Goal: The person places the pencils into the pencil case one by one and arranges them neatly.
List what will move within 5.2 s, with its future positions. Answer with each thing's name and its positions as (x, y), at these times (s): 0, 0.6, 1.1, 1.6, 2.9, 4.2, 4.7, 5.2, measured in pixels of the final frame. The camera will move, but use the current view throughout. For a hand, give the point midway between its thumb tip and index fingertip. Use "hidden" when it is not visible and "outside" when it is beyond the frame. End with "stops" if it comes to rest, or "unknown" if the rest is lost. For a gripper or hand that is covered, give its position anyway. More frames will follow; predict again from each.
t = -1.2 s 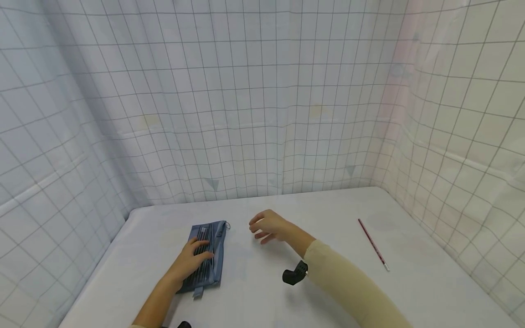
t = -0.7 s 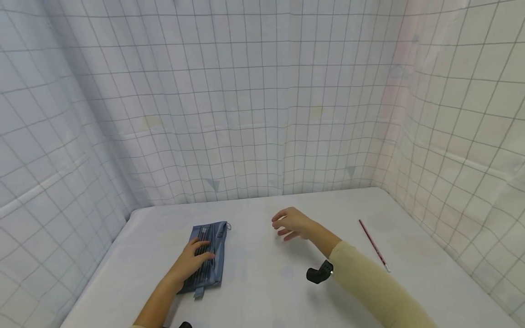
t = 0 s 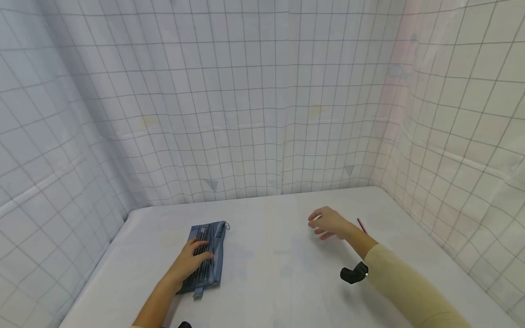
red pencil: (363, 228) (363, 228) (363, 228) (372, 244) (352, 235) (333, 236) (318, 235) (304, 237)
right hand: (300, 222) (331, 218) (351, 220) (355, 231) (337, 219) (318, 219) (305, 219) (291, 220)

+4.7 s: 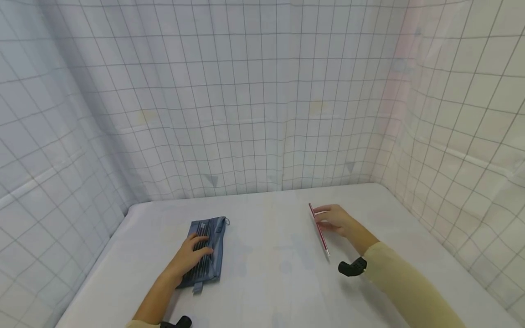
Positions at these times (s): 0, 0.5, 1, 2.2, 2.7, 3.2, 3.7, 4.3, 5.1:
red pencil: (319, 231) (305, 233) (292, 235) (265, 238) (257, 239) (249, 240) (240, 243) (224, 249) (216, 251)
right hand: (305, 216) (291, 217) (278, 219) (251, 225) (243, 225) (235, 226) (226, 229) (212, 232) (211, 230)

